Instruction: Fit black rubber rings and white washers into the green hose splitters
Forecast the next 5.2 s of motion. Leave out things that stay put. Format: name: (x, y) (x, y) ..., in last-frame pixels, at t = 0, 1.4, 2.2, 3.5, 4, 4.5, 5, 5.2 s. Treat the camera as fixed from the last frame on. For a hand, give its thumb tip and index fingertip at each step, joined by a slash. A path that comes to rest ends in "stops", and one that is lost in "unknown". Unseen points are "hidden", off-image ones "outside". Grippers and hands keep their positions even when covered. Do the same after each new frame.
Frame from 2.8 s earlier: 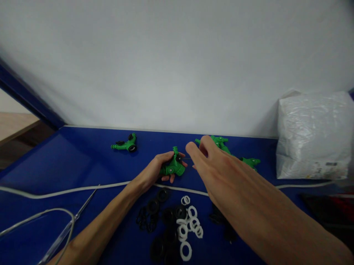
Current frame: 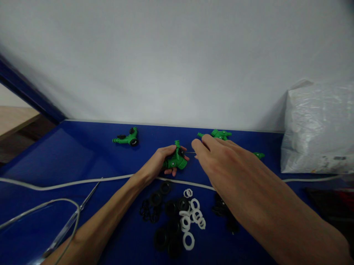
left hand: (178, 147)/(186, 153) (177, 148)/(186, 156) (177, 148)/(187, 151) (177, 147)/(186, 152) (176, 146)/(182, 159) (176, 146)/(182, 159) (176, 149)/(187, 152) (177, 149)/(186, 155)
right hand: (211, 166)/(186, 151) (208, 164)/(190, 160) (207, 174)/(186, 149) (204, 163)/(185, 150) (200, 162)/(188, 156) (195, 163)/(186, 155) (196, 159)/(186, 153) (193, 157)/(187, 154)

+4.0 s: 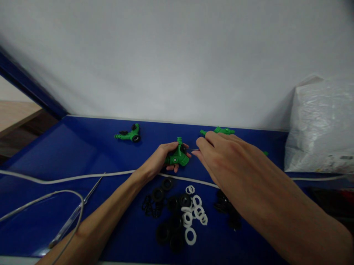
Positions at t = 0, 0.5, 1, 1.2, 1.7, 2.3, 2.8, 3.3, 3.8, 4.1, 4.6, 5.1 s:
red-handled screwdriver: (197, 149) (196, 149) (198, 150) (198, 150) (199, 150) (200, 148) (197, 150) (200, 150) (199, 153) (199, 153) (200, 154) (235, 164)
left hand: (179, 142)/(184, 156) (179, 142)/(184, 156) (179, 145)/(189, 149) (179, 145)/(188, 152) (179, 142)/(184, 156) (180, 143)/(188, 149) (181, 147)/(190, 149) (180, 144)/(184, 156) (181, 144)/(188, 153) (181, 143)/(189, 153) (181, 143)/(185, 155) (179, 142)/(188, 146)
right hand: (203, 158)/(191, 152) (199, 159)/(190, 151) (200, 155)/(189, 149) (198, 152)/(191, 150) (195, 153)/(195, 152) (201, 154)/(191, 142) (208, 157)/(191, 152) (197, 152)/(196, 152) (195, 156)/(190, 146) (199, 156)/(190, 149) (197, 154)/(199, 159) (236, 169)/(228, 167)

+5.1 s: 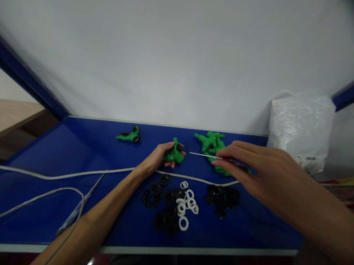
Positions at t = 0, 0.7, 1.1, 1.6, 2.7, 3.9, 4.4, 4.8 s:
green hose splitter: (175, 154) (175, 155) (176, 155) (175, 155) (176, 152) (179, 151) (182, 146) (181, 148)
red-handled screwdriver: (217, 158) (233, 242) (225, 226) (226, 222) (210, 151) (207, 153) (203, 152) (204, 153)
small black valve knob: hidden hidden hidden (223, 219) (183, 152) (183, 154) (184, 155) (187, 150)
left hand: (175, 143)/(183, 147) (177, 143)/(184, 148) (175, 144)/(184, 149) (175, 143)/(184, 148) (176, 144)/(181, 147) (178, 151)/(187, 144) (184, 148)/(183, 139) (190, 157)/(180, 138)
right hand: (217, 160)/(212, 161) (228, 235)/(220, 214) (229, 230)/(219, 209) (227, 225)/(220, 211) (185, 153)/(185, 152) (185, 153)/(186, 156) (186, 152)/(187, 159) (188, 149)/(193, 159)

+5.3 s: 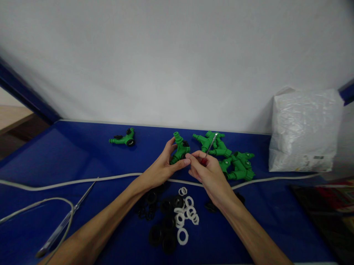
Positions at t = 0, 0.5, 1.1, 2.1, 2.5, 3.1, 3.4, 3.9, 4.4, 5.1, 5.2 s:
green hose splitter: (180, 149) (182, 149) (181, 148) (180, 148) (182, 150) (181, 151) (181, 152) (179, 153) (172, 150) stops
red-handled screwdriver: (206, 155) (205, 157) (207, 157) (217, 158) (213, 160) (210, 160) (207, 160) (202, 157) (198, 149) (195, 160) (195, 160)
small black valve knob: (186, 156) hidden hidden (185, 154) (180, 156) (179, 158) (177, 160) (176, 162) (170, 155) (166, 154) (166, 154)
left hand: (189, 159)/(179, 137) (186, 158)/(181, 138) (184, 157)/(181, 138) (177, 149)/(182, 143) (179, 154)/(185, 146) (181, 154)/(186, 151) (181, 154)/(182, 148) (183, 156)/(185, 155) (176, 147)/(181, 146) (173, 147)/(178, 145) (174, 147)/(177, 145)
right hand: (186, 153)/(191, 162) (186, 152)/(188, 166) (188, 152)/(185, 166) (187, 155)/(187, 155) (184, 158)/(183, 160) (183, 159)/(183, 162) (180, 160)/(182, 163) (178, 160)/(185, 160) (193, 154)/(188, 147) (192, 163)/(190, 161) (192, 163)/(190, 161)

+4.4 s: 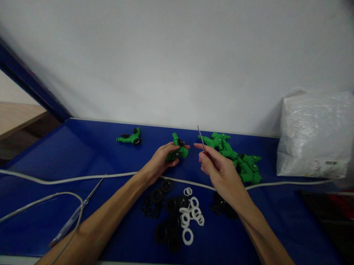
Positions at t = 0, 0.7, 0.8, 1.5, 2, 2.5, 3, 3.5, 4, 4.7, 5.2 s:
red-handled screwdriver: (205, 150) (202, 161) (202, 161) (202, 162) (190, 156) (187, 159) (186, 159) (185, 161) (187, 162) (188, 160) (193, 161)
left hand: (183, 147)/(187, 146) (180, 147)/(184, 145) (180, 148)/(184, 145) (180, 148)/(184, 146) (176, 144)/(180, 148) (179, 146)/(180, 154) (180, 149)/(179, 156) (179, 147)/(178, 155) (179, 147)/(178, 155) (178, 146)/(180, 154) (178, 146)/(182, 154)
right hand: (200, 154)/(194, 148) (199, 163)/(197, 162) (199, 164)/(197, 162) (200, 165)/(197, 163) (204, 160)/(191, 162) (214, 162)/(188, 155) (208, 161)/(186, 155) (205, 165)/(186, 163) (209, 164)/(185, 161) (205, 167)/(189, 165) (194, 161)/(197, 163)

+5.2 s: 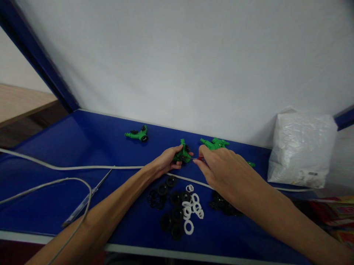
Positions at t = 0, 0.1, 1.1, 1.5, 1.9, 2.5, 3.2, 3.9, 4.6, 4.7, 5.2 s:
right hand: (201, 159)/(203, 162) (204, 161)/(200, 157) (208, 168)/(190, 158) (202, 163)/(199, 166) (205, 164)/(193, 153) (207, 163)/(197, 165) (214, 167)/(193, 160) (204, 165)/(199, 164) (205, 166)/(195, 166) (203, 165)/(196, 167) (208, 165)/(195, 162)

